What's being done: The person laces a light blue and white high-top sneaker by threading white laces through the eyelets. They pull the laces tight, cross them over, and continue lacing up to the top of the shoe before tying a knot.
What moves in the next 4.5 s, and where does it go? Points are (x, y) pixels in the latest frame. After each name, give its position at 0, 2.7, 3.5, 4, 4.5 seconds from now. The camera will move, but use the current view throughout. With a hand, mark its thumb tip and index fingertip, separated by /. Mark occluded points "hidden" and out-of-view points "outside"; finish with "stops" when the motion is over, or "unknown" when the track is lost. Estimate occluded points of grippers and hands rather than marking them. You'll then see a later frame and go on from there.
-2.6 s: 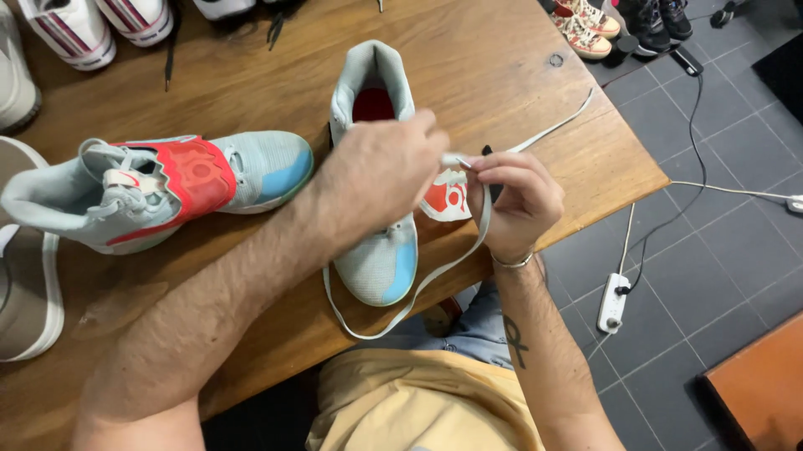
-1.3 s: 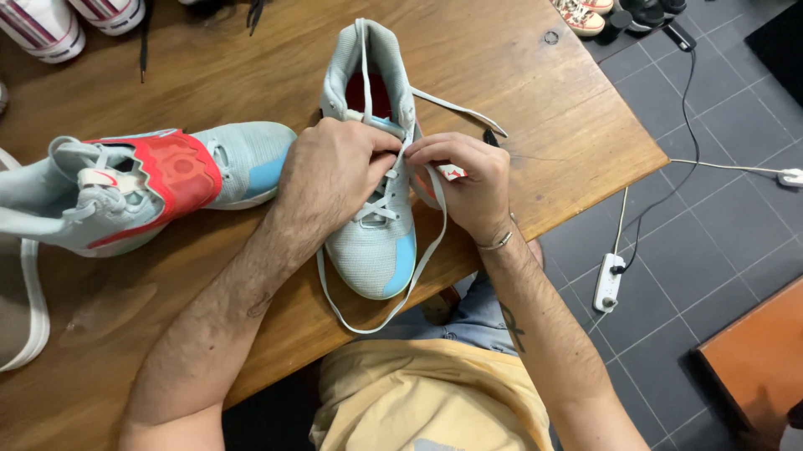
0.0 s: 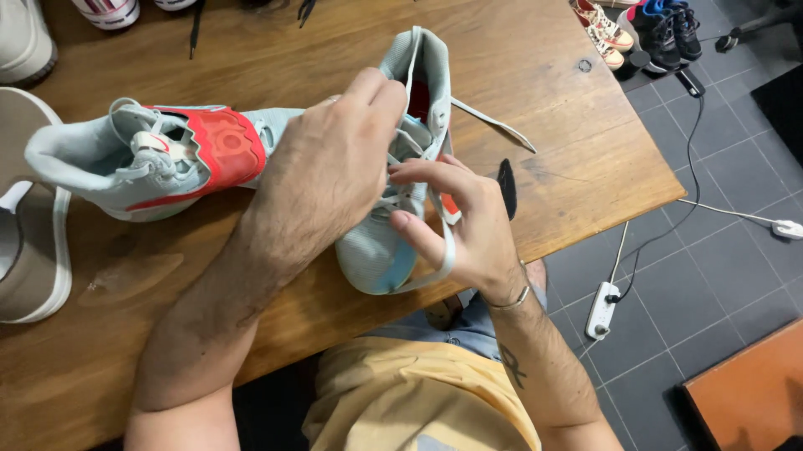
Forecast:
white shoelace: (401, 169) hidden (374, 175) (389, 168) (391, 167)
right hand: (390, 213)/(389, 182) (418, 210)/(425, 180) (384, 187)/(391, 189) (419, 172)/(421, 164) (432, 166)/(426, 157)

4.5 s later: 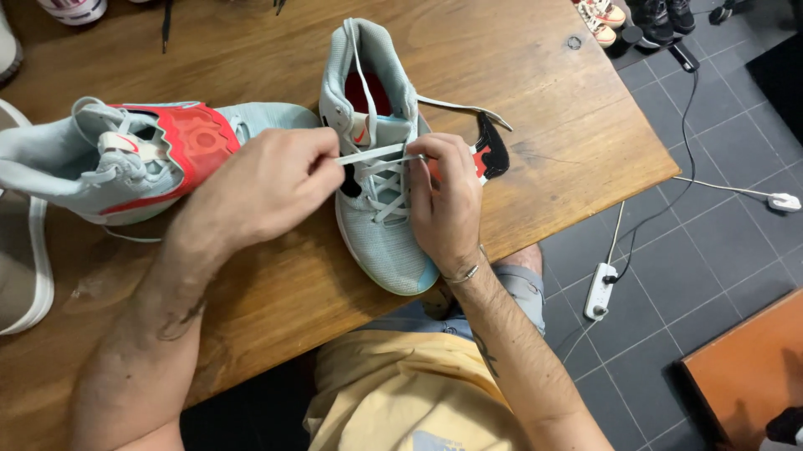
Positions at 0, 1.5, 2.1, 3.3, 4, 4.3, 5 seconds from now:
white shoelace: (376, 158) (379, 158) (384, 162) (382, 163) (387, 162) (399, 165) (403, 161)
left hand: (336, 164)/(318, 184) (358, 172)/(347, 178) (360, 170)/(351, 178) (358, 164)/(346, 168) (371, 163)/(358, 164) (385, 143)/(374, 163) (382, 152)/(369, 161)

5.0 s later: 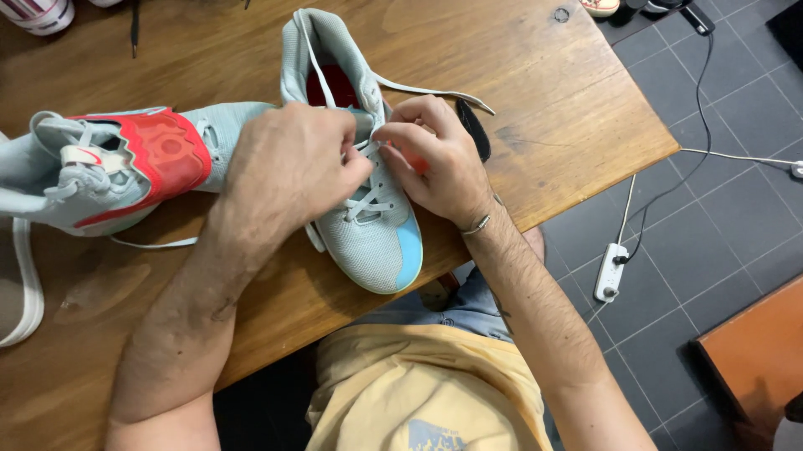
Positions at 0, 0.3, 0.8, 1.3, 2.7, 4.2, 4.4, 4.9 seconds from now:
light blue high-top sneaker with open strap: (354, 153) (351, 154) (345, 156) (341, 157) (338, 166) (330, 159) stops
white shoelace: (370, 157) (362, 161) (346, 159) (338, 159) (347, 168) (330, 218) (329, 229) (345, 230)
left hand: (349, 148)/(336, 158) (345, 143)/(322, 164) (317, 135)/(281, 168) (312, 139)/(255, 166) (338, 145)/(325, 164) (284, 263)/(234, 278) (272, 284)/(223, 296) (216, 263)/(201, 273)
right hand: (381, 144)/(375, 134) (376, 151)/(363, 133) (375, 151)/(367, 132) (369, 161)/(357, 128) (363, 177)/(362, 142) (365, 209)/(363, 205) (360, 241)/(341, 205) (392, 276)/(397, 269)

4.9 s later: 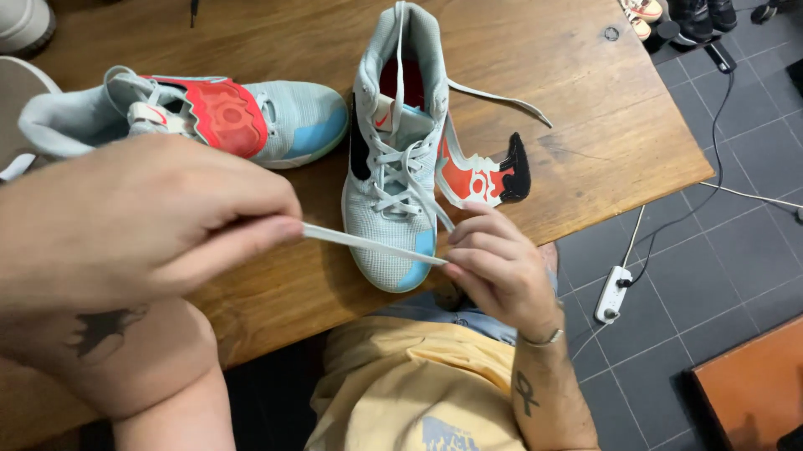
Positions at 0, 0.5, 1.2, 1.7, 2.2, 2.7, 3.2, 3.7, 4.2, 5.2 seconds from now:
light blue high-top sneaker with open strap: (397, 148) (397, 148) (397, 148) (401, 148) (403, 143) (412, 151) (412, 157) (416, 158) (417, 161) (412, 156)
white shoelace: (408, 219) (404, 203) (417, 187) (419, 178) (412, 162) (417, 173) (411, 166) (416, 172) (432, 159) (415, 169)
left hand: (289, 237)/(267, 246) (391, 276)/(354, 271) (384, 267)/(389, 273) (411, 122)/(396, 86) (407, 114)/(418, 81) (421, 131)/(422, 77) (406, 125)/(440, 65) (436, 133)/(429, 78) (426, 108)/(471, 72) (394, 156)/(390, 150)
right hand: (445, 269)/(446, 263) (477, 306)/(449, 220) (416, 251)/(419, 216) (446, 209)/(438, 212) (434, 159)/(427, 145) (438, 156)/(432, 148) (433, 158)/(430, 151) (435, 157)/(433, 152) (437, 161)/(436, 150) (441, 156)/(443, 155)

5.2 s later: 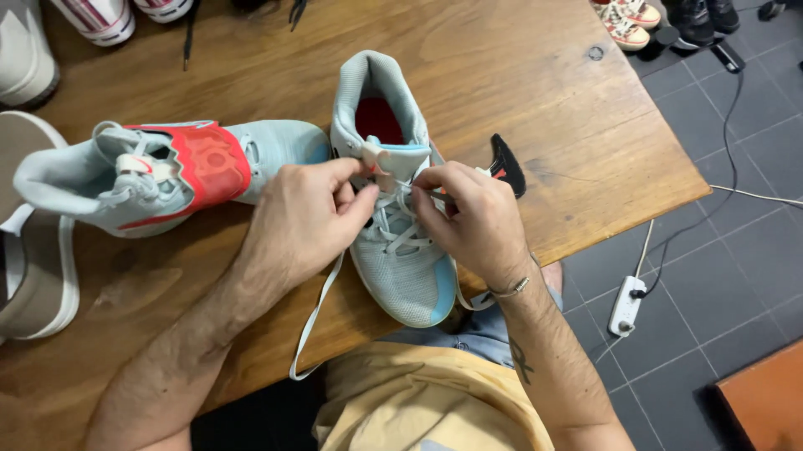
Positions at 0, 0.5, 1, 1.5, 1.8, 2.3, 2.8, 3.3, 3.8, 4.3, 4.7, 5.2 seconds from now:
light blue high-top sneaker with open strap: (390, 188) (385, 185) (383, 190) (383, 191) (383, 190) (379, 193) (367, 200) (373, 196) (376, 191) (377, 189) (380, 193) (381, 196)
white shoelace: (394, 200) (388, 201) (380, 206) (379, 203) (368, 199) (376, 209) (344, 206) (354, 203) (365, 195) (364, 199) (369, 195) (349, 180)
left hand: (372, 189)/(369, 182) (379, 198)/(381, 185) (368, 182)/(385, 173) (371, 177)/(381, 171) (344, 174)/(354, 167) (360, 191)/(363, 174) (313, 166)/(320, 161) (339, 171)/(354, 145) (332, 160)/(335, 156) (326, 166)/(329, 130) (332, 158)/(340, 153) (95, 169)/(98, 174)
right hand: (419, 187)/(420, 186) (404, 189)/(402, 184) (398, 181)/(398, 179) (398, 187)/(397, 179) (399, 185)/(395, 178) (386, 182)/(384, 178) (357, 183)/(353, 150) (349, 157)/(349, 153) (360, 143)/(371, 167) (352, 145)/(359, 161) (364, 156)/(359, 145) (382, 153)/(381, 151)

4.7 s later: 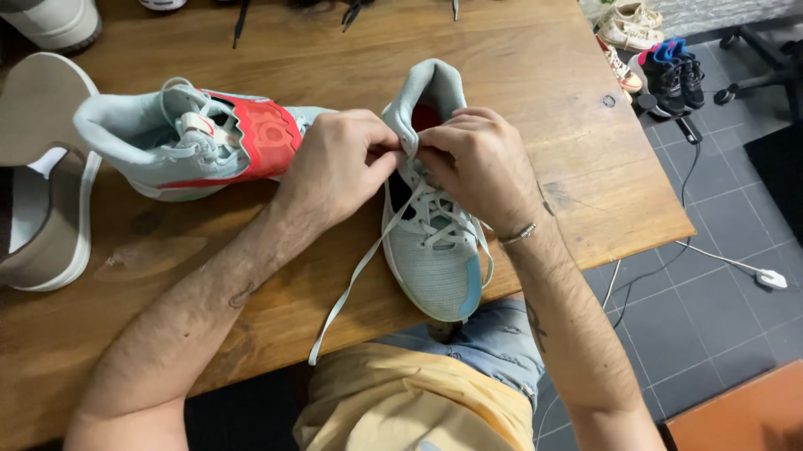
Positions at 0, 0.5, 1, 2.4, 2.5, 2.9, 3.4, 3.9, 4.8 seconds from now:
white shoelace: (422, 190) (418, 171) (418, 186) (412, 192) (412, 192) (414, 178) (414, 171) (420, 176) (423, 176)
left hand: (394, 151)/(402, 148) (186, 121)/(189, 126) (106, 112)/(86, 101) (415, 140)/(404, 123) (406, 155)/(397, 133) (403, 134)/(378, 158) (389, 133)/(380, 143) (394, 141)/(394, 142) (410, 147)/(400, 146)
right hand: (421, 155)/(420, 144) (446, 153)/(445, 151) (430, 164)/(434, 142) (436, 167)/(454, 190) (450, 162)/(460, 189) (461, 169)/(451, 164) (440, 167)/(444, 161) (446, 169)/(451, 175) (448, 172)/(453, 167)

